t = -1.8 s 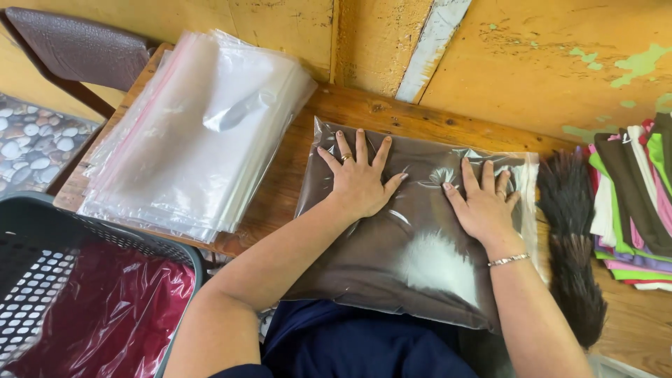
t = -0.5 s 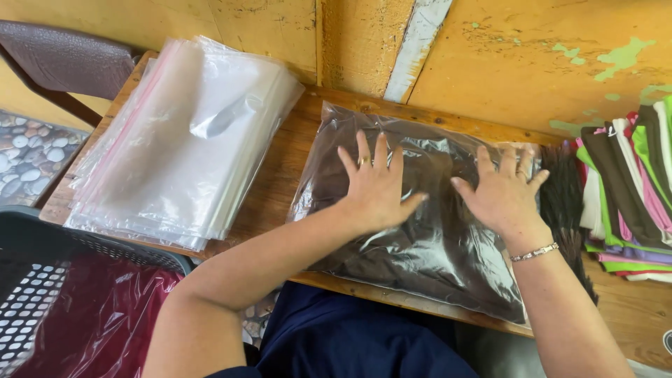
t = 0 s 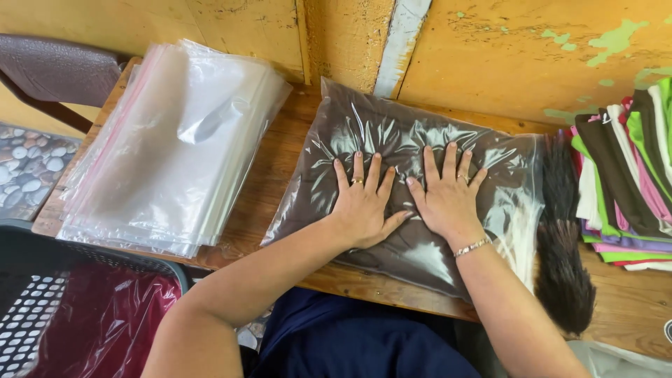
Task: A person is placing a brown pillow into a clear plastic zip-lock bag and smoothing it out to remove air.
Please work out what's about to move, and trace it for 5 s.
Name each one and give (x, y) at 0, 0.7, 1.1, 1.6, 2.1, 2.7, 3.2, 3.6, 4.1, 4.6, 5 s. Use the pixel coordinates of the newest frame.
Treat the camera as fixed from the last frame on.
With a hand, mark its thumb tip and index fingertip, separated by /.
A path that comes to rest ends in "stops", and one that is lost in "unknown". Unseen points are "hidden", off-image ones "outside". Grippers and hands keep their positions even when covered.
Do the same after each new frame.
left hand: (409, 215)/(391, 169) (401, 225)/(387, 188) (405, 143)/(392, 112) (398, 149)/(388, 118) (398, 159)/(387, 129) (389, 190)/(385, 161) (393, 187)/(387, 156) (397, 189)/(385, 155) (391, 191)/(378, 164) (404, 195)/(396, 161) (405, 194)/(396, 162)
right hand: (411, 178)/(428, 148) (407, 196)/(427, 166) (402, 179)/(420, 149) (399, 179)/(417, 149) (400, 188)/(417, 157) (386, 219)/(404, 181) (389, 213)/(403, 174) (451, 194)/(477, 166) (450, 198)/(477, 172) (400, 215)/(420, 181) (402, 216)/(422, 181)

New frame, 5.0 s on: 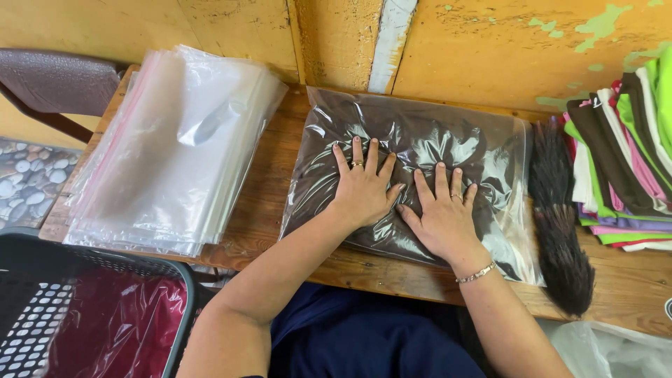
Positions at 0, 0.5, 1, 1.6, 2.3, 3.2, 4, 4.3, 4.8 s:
brown pillow in clear zip-lock bag: (412, 176) (411, 179) (369, 181) (373, 178) (372, 186) (375, 182) (380, 187) (385, 182) (399, 193)
left hand: (401, 187)/(391, 157) (383, 203)/(368, 165) (375, 185)/(357, 148) (388, 190)/(372, 157) (408, 179)/(401, 146) (397, 166)/(388, 133) (405, 176)/(394, 143) (406, 168)/(393, 137) (391, 180)/(378, 141)
right hand: (399, 208)/(417, 174) (420, 227)/(449, 195) (400, 226)/(424, 190) (406, 220)/(425, 191) (412, 207)/(436, 180) (399, 203)/(424, 173) (408, 211)/(433, 184) (411, 198)/(434, 171) (414, 184)/(439, 154)

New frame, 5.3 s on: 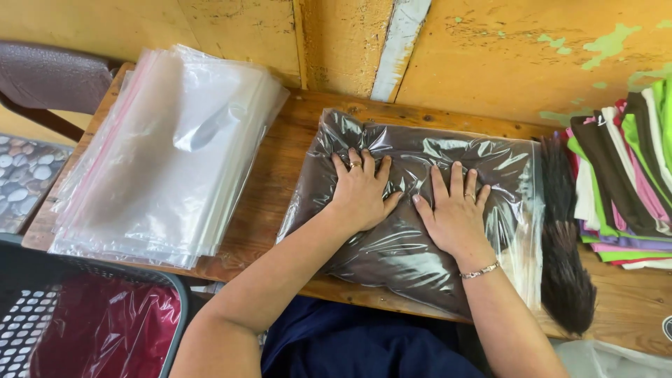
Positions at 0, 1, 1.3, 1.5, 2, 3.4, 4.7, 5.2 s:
brown pillow in clear zip-lock bag: (415, 208) (392, 211) (397, 210) (394, 211) (389, 213) (402, 198) (414, 225) (403, 224)
left hand: (399, 193)/(388, 157) (403, 218)/(390, 176) (408, 215)/(395, 174) (405, 219)/(392, 179) (393, 203)/(382, 169) (391, 212)/(380, 175) (407, 197)/(401, 162) (425, 227)/(417, 188)
right hand: (415, 193)/(434, 166) (415, 231)/(440, 202) (417, 223)/(442, 194) (419, 229)/(443, 200) (433, 225)/(457, 194) (380, 239)/(395, 200) (429, 195)/(454, 171) (483, 189)/(513, 169)

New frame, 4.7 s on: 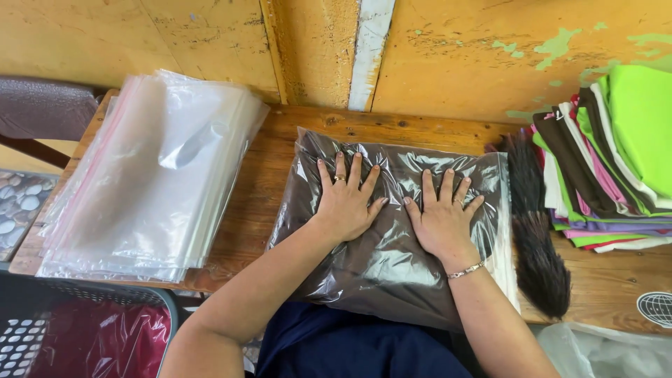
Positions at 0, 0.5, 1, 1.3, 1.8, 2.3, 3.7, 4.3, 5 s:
brown pillow in clear zip-lock bag: (394, 224) (383, 223) (368, 214) (355, 212) (355, 212) (355, 212) (347, 209) stops
left hand: (384, 197)/(377, 165) (401, 223)/(392, 188) (368, 219)/(365, 174) (400, 212)/(396, 173) (456, 198)/(447, 164) (457, 199)/(447, 167) stops
right hand: (405, 194)/(428, 170) (456, 185)/(483, 164) (474, 200)/(509, 183) (459, 199)/(473, 197) (467, 180)/(468, 187) (466, 163)/(461, 172) (464, 227)/(454, 225) (438, 280)/(430, 264) (445, 290)/(444, 275)

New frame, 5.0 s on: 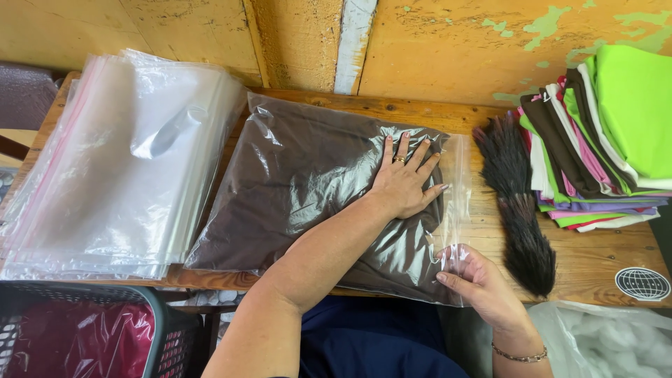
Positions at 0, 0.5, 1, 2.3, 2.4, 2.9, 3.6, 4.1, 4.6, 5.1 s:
brown pillow in clear zip-lock bag: (338, 193) (339, 193) (341, 199) (345, 198) (344, 199) (345, 213) stops
left hand: (446, 186)/(439, 154) (444, 182)/(439, 153) (436, 151)/(429, 133) (378, 223)/(373, 188) (378, 223)/(373, 188) (397, 246)/(383, 205) (371, 170)/(362, 140) unknown
right hand: (439, 275)/(437, 260) (440, 241)/(452, 223) (451, 240)/(478, 215) (377, 244)/(395, 207) (377, 244)/(395, 207) (395, 251)/(409, 210) (376, 178)/(396, 151) (374, 177)/(394, 150) (373, 172)/(392, 147) (387, 166)/(401, 146)

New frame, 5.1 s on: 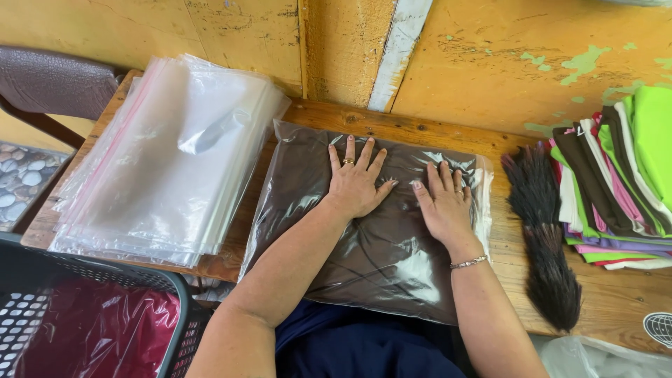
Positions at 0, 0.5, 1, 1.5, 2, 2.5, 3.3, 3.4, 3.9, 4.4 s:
brown pillow in clear zip-lock bag: (372, 220) (373, 221) (367, 222) (369, 221) (361, 232) (361, 228) stops
left hand: (395, 181)/(384, 152) (394, 183)/(383, 152) (391, 183)/(381, 145) (409, 195)/(410, 162) (461, 157)/(466, 148) (454, 158)/(456, 152) (451, 157)/(451, 147) stops
right hand: (415, 182)/(429, 165) (491, 163)/(506, 157) (480, 162)/(486, 160) (482, 148)/(480, 148) (460, 162)/(458, 160) (462, 163)/(465, 160) (462, 164)/(474, 164) (463, 166)/(475, 169) (469, 164)/(480, 177) (465, 172)/(466, 173)

